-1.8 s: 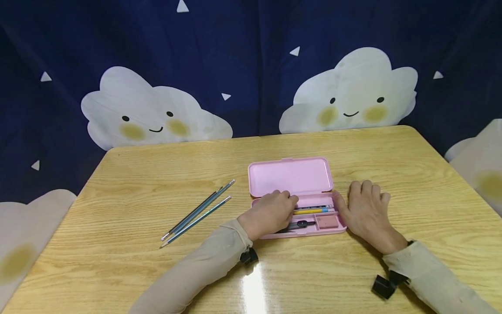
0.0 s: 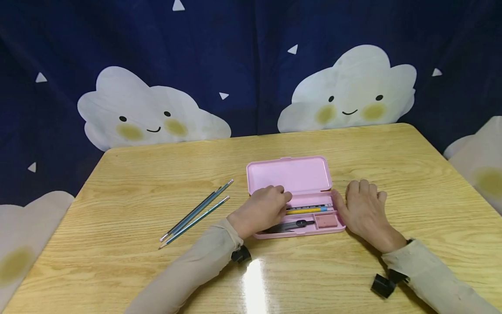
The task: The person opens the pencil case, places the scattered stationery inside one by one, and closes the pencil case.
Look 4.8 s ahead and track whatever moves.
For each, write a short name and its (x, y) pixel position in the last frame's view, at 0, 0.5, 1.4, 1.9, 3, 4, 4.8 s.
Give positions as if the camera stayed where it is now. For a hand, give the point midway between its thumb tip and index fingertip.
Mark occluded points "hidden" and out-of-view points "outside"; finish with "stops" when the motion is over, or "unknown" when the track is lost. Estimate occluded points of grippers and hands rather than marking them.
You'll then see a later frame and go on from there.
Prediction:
teal pencil with eraser tip: (195, 222) (195, 222) (207, 213) (214, 208) stops
left hand: (288, 206) (267, 201) (225, 208) (213, 215) (208, 218) (204, 219) (207, 217)

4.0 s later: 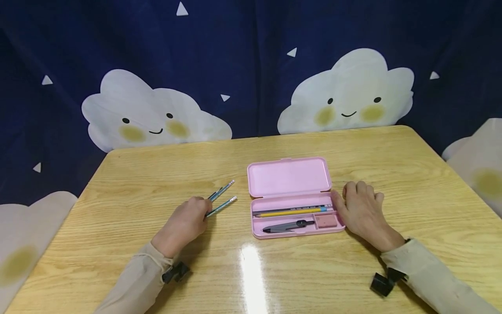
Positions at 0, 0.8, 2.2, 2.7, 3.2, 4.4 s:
teal pencil with eraser tip: (213, 211) (215, 209) (241, 209) (257, 204) (270, 203) (294, 202)
left hand: (205, 218) (209, 217) (237, 210) (249, 205) (261, 205) (286, 203)

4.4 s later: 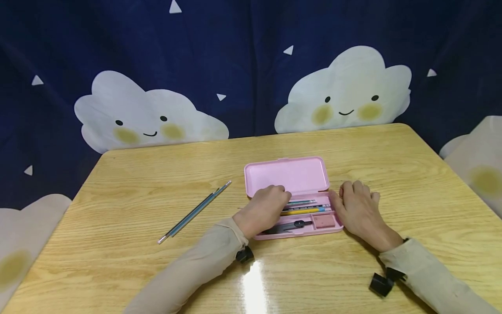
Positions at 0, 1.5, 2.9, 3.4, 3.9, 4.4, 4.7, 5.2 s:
teal pencil with eraser tip: (201, 208) (201, 208) (201, 208) (201, 208) (201, 208) (201, 208) (201, 208) (211, 198)
left hand: (283, 204) (281, 202) (290, 205) (290, 204) (274, 197) (235, 196) (215, 200) (207, 207)

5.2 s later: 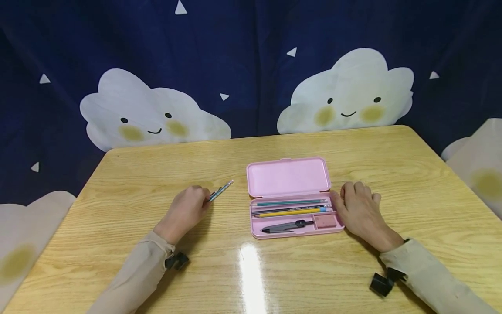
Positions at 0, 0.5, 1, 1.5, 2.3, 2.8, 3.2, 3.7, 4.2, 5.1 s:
teal pencil with eraser tip: (213, 197) (211, 202) (218, 199) (217, 197) (260, 204) (270, 201) (274, 202) (284, 200) (296, 200) (306, 198)
left hand: (209, 206) (207, 209) (216, 206) (215, 204) (252, 204) (260, 203) (263, 203) (274, 200) (285, 201) (294, 199)

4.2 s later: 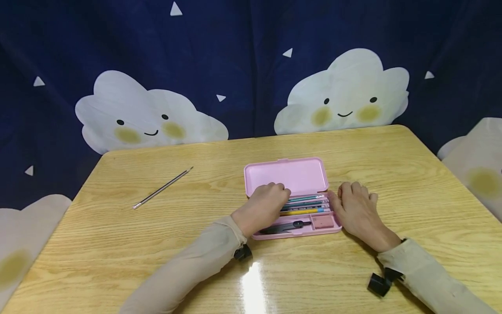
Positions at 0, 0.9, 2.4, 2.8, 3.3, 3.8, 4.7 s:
teal pencil with eraser tip: (293, 201) (304, 199) (290, 202) stops
left hand: (283, 201) (291, 200) (288, 200) (278, 196) (241, 189) (200, 184) (174, 185)

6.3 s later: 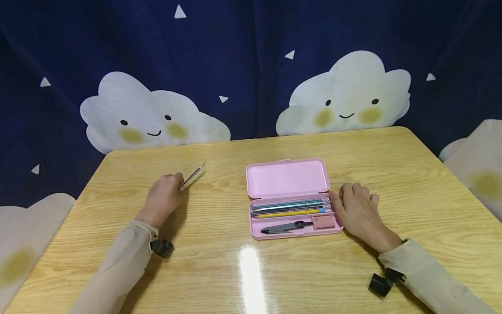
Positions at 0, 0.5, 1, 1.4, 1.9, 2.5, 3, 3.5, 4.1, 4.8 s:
black pencil with silver end: (184, 184) (204, 178) (239, 189) (269, 202) (302, 208) (302, 207) (300, 206) (292, 208) stops
left hand: (181, 188) (201, 185) (232, 192) (255, 205) (287, 210) (293, 208) (291, 206) (290, 206) (256, 178) (258, 175)

